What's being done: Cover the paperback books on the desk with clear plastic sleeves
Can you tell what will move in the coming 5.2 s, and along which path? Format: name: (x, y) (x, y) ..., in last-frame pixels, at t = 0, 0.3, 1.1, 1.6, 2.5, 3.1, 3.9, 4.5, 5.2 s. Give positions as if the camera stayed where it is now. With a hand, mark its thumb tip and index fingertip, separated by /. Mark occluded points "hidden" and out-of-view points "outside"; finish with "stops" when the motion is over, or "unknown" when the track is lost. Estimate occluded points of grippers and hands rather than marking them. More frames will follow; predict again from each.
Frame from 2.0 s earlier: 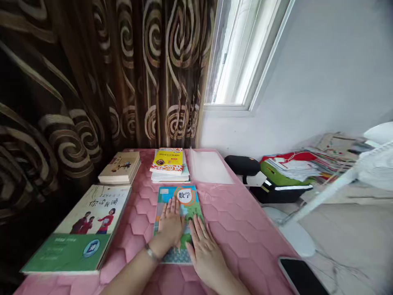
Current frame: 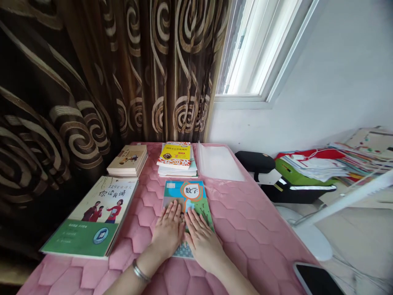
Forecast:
blue math textbook: (186, 216) (186, 216) (185, 217) (191, 192) (184, 221) stops
clear plastic sleeve: (220, 162) (220, 162) (220, 162) (220, 162) (220, 162) (220, 162) (187, 177) (188, 181) (188, 185)
left hand: (180, 223)/(180, 207) (175, 224)/(172, 207) (179, 223)/(174, 207) (168, 211)/(166, 202) (153, 203)/(154, 198) (152, 203)/(154, 196) (152, 201)/(154, 197) (156, 204)/(154, 199) (157, 205)/(157, 198)
right hand: (186, 233)/(183, 214) (195, 219)/(200, 206) (198, 211)/(199, 214) (199, 189)/(197, 183) (197, 250)/(188, 236) (200, 252)/(192, 243) (196, 167)/(195, 172) (190, 162)/(186, 158) (205, 263)/(197, 234)

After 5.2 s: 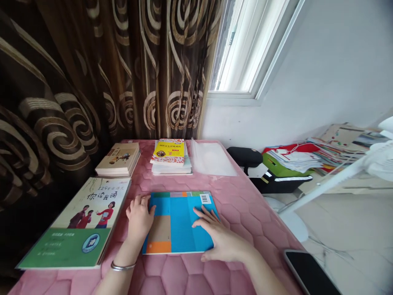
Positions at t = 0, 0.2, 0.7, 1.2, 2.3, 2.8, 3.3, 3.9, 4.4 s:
left hand: (152, 205)/(151, 198) (178, 243)/(179, 223) (180, 260)/(187, 228) (162, 223)/(165, 222) (152, 204)/(152, 203) (156, 173)/(154, 172) (151, 193)/(150, 187) (157, 197)/(153, 184) (155, 196)/(150, 182)
right hand: (203, 260)/(194, 232) (203, 258)/(196, 236) (203, 256)/(197, 238) (206, 220)/(204, 226) (170, 217)/(163, 203) (170, 217)/(163, 203) (171, 216)/(163, 204) (171, 216)/(163, 205) (200, 195)/(205, 182)

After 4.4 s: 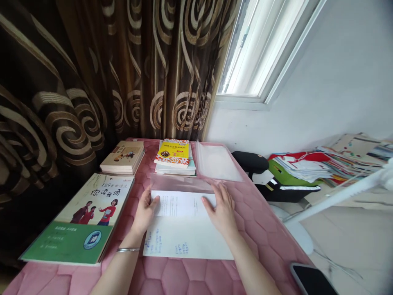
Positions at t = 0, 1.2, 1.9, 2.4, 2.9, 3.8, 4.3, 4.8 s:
left hand: (159, 196)/(154, 182) (160, 195)/(156, 187) stops
right hand: (204, 198)/(211, 185) (214, 194)/(219, 183) (215, 196)/(216, 192) (215, 195)/(216, 186) (216, 194)/(217, 187) (216, 194)/(218, 200) (217, 194)/(216, 190) (218, 193)/(219, 191)

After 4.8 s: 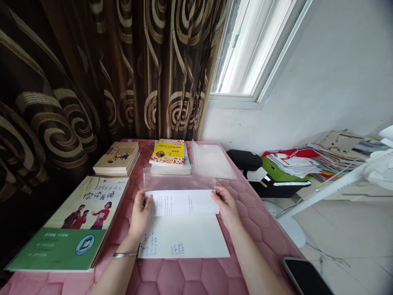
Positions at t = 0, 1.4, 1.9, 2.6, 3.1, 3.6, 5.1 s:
left hand: (152, 195)/(149, 190) (152, 195)/(149, 191) (151, 195)/(146, 195) (152, 194)/(148, 196) (152, 194)/(150, 198) (151, 194)/(150, 200) (151, 195)/(149, 201)
right hand: (212, 192)/(213, 190) (209, 192)/(211, 199) (209, 192)/(211, 198) (209, 193)/(208, 194) (209, 193)/(211, 200) (210, 193)/(216, 204) (210, 193)/(213, 202)

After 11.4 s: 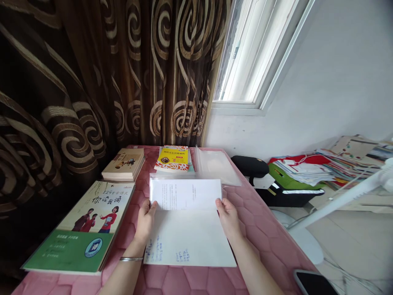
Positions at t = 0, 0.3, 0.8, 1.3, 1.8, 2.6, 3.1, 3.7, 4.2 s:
right hand: (216, 199)/(219, 210) (216, 200)/(216, 206) (215, 200)/(215, 203) (216, 199)/(218, 208) (216, 200)/(215, 200) (216, 199)/(216, 206) (215, 199)/(214, 199) (216, 198)/(213, 200) (216, 198)/(216, 205)

